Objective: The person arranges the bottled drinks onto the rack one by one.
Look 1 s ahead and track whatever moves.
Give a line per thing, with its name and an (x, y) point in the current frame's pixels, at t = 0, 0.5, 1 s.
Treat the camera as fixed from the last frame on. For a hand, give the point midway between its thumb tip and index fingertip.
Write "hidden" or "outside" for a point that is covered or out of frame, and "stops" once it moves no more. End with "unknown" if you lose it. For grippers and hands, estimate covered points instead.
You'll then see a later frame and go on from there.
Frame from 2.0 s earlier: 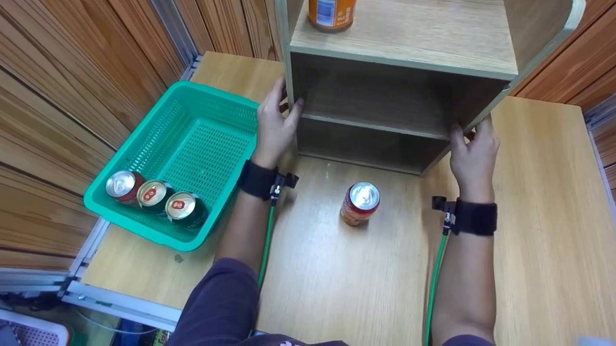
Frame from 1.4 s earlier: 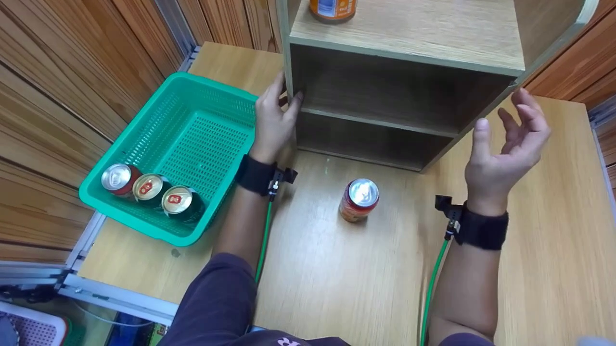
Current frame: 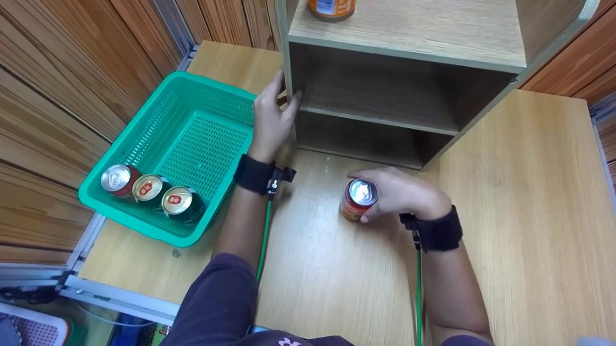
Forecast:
right hand: (360, 199) (358, 199) (361, 183)

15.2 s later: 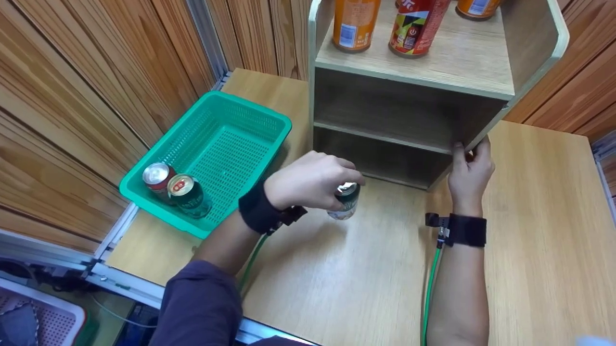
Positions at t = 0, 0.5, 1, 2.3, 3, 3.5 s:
green and white can with gold lid: (344, 200) (360, 209) (363, 215) (364, 217) (358, 212) (358, 212)
left hand: (357, 194) (371, 204) (375, 211) (372, 216) (352, 132) unknown

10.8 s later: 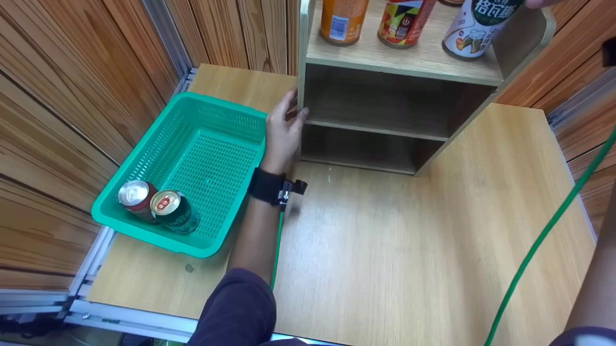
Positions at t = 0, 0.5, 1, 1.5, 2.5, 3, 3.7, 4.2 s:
left hand: (306, 99) (307, 99) (307, 98) (308, 98) (310, 98) (308, 106) (241, 126) (174, 172)

